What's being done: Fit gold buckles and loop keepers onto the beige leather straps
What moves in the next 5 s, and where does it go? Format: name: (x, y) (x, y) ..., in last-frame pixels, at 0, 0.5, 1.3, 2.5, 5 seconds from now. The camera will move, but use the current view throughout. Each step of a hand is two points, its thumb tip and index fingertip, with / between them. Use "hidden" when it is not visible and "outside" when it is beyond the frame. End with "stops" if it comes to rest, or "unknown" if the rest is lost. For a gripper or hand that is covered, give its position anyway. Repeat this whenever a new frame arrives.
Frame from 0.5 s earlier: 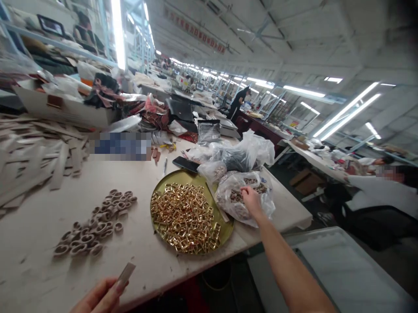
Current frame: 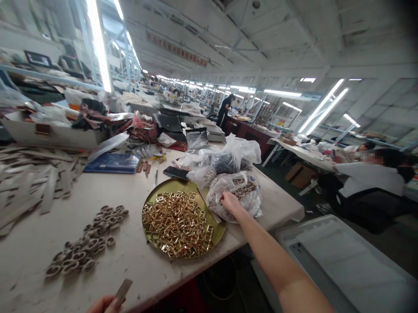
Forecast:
beige leather strap: hidden (128, 311) (134, 285) outside outside
beige loop keeper: hidden (217, 206) (146, 276) outside (139, 311)
right hand: (219, 197)/(221, 198) (219, 205)/(216, 201) (146, 278)/(150, 268) outside (143, 305)/(130, 311)

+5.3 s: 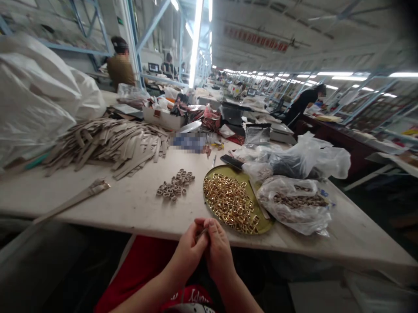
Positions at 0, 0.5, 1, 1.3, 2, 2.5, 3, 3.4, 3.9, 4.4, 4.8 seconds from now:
beige leather strap: (202, 232) (200, 235) (207, 230) (207, 233) (205, 232) (203, 235) (195, 248) (199, 245) (207, 253) (202, 245) (197, 257)
gold buckle: hidden hidden hidden hidden hidden hidden hidden hidden hidden (206, 242) (199, 255)
beige loop keeper: (206, 230) hidden hidden hidden hidden (207, 230) (207, 237) (205, 241) (209, 252) (211, 242) (199, 260)
left hand: (209, 230)/(210, 225) (207, 233)/(210, 229) (213, 231)/(218, 234) (211, 235)/(217, 235) (210, 232)/(215, 234) (208, 234)/(212, 238) (207, 243)/(210, 235) (207, 248)/(210, 237) (206, 255)/(208, 265) (202, 244)/(196, 246) (201, 256)/(196, 260)
right hand: (210, 222)/(201, 223) (206, 229)/(199, 226) (214, 222)/(208, 219) (212, 230)/(206, 228) (210, 229)/(203, 226) (207, 232)/(198, 228) (213, 225)/(213, 233) (207, 239)/(211, 252) (211, 246)/(215, 264) (218, 237)/(216, 254) (199, 257)/(201, 250)

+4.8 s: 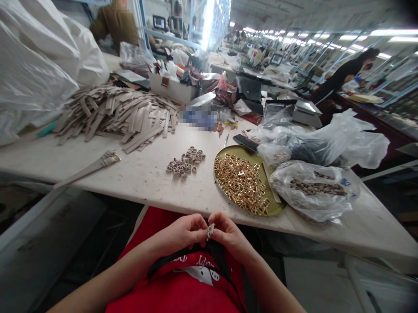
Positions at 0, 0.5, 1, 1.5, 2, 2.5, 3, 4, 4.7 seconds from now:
beige leather strap: (208, 231) (195, 236) (198, 238) (200, 240) (197, 245) (196, 249) (196, 249) (196, 253) (195, 258)
gold buckle: (210, 230) (206, 233) (217, 228) (214, 241) (217, 238) hidden hidden hidden hidden
beige loop keeper: (210, 234) (202, 244) (204, 237) (206, 240) (202, 245) (200, 248) (199, 248) (200, 252) (199, 258)
left hand: (212, 231)/(206, 233) (204, 239)/(201, 235) (204, 239)/(202, 238) (206, 242)/(205, 239) (206, 244)/(204, 244) (204, 247)/(202, 247) (200, 247)/(195, 255) (202, 254)/(195, 262) (201, 261)/(193, 266)
right hand: (211, 232)/(212, 225) (203, 246)/(210, 238) (206, 235)/(210, 226) (210, 238)/(209, 235) (204, 243)/(208, 240) (201, 248)/(205, 248) (201, 248)/(204, 251) (207, 255)/(201, 250) (202, 259)/(196, 253)

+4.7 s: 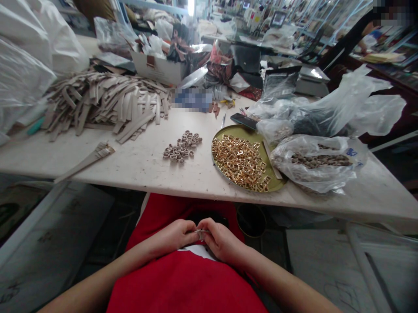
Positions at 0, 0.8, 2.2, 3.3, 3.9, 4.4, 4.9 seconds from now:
beige leather strap: (199, 235) (196, 222) (96, 145) (102, 161) stops
beige loop keeper: (201, 235) (198, 221) hidden hidden hidden hidden hidden
beige leather strap: hidden hidden hidden (163, 197) (189, 186) (188, 188) (186, 184)
beige loop keeper: hidden hidden hidden (188, 162) (192, 185) hidden hidden
left hand: (203, 237)/(196, 242) (199, 224)/(194, 235) (122, 134)/(124, 137) (178, 173)/(179, 170) (193, 188)/(189, 195) (193, 185)/(195, 189) (200, 171)/(197, 180)
right hand: (204, 235)/(198, 231) (202, 216)/(197, 214) (195, 185)/(187, 181) (188, 164)/(192, 163) (194, 186)/(194, 184) (207, 177)/(206, 173) (232, 157)/(232, 159)

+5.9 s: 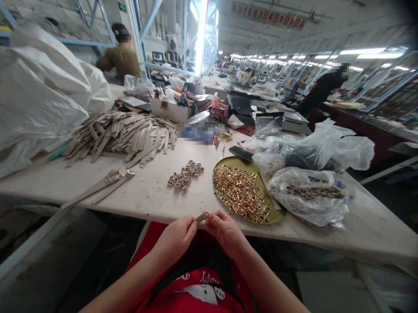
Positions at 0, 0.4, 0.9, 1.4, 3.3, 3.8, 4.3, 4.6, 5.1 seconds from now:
beige leather strap: (197, 222) (198, 226) (205, 219) (206, 224) hidden hidden (218, 211) (206, 212) (206, 211)
gold buckle: (207, 217) (206, 222) (204, 219) (201, 224) hidden hidden hidden hidden hidden
beige loop keeper: hidden hidden hidden hidden hidden (302, 186) (233, 208) (211, 210) (215, 210)
left hand: (198, 221)/(197, 232) (204, 228)/(201, 238) stops
right hand: (211, 215)/(212, 220) (207, 222)/(208, 215) (208, 219)/(208, 217) (208, 224)/(207, 230) (292, 189)/(295, 188) (298, 183)/(297, 181) (234, 208)/(231, 204) (214, 215)/(210, 208) (218, 207)/(215, 206)

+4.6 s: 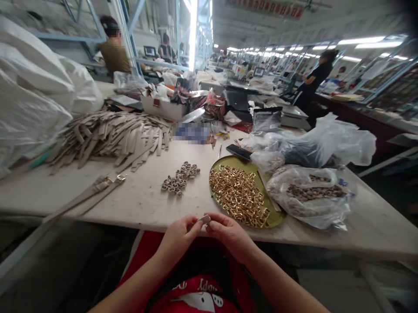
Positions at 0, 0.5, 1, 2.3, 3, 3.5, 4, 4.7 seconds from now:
beige leather strap: (201, 222) (202, 220) (201, 224) (203, 236) (201, 252) (199, 255) (196, 250) (197, 271)
gold buckle: hidden hidden hidden hidden (197, 250) (198, 249) (209, 239) (207, 263)
beige loop keeper: (206, 219) (211, 218) (204, 227) (208, 231) (205, 253) (201, 261) (199, 249) (202, 267)
left hand: (203, 222)/(204, 229) (201, 220)/(199, 231) (200, 224)/(199, 234) (202, 239)/(205, 240) (201, 253)/(197, 250) (199, 252)/(196, 243) (197, 255)/(197, 252) (200, 270)/(200, 266)
right hand: (210, 225)/(205, 217) (214, 215)/(211, 213) (204, 226)/(207, 229) (208, 230)/(207, 230) (203, 248)/(203, 249) (200, 254)/(199, 252) (202, 242)/(207, 238) (204, 262)/(209, 263)

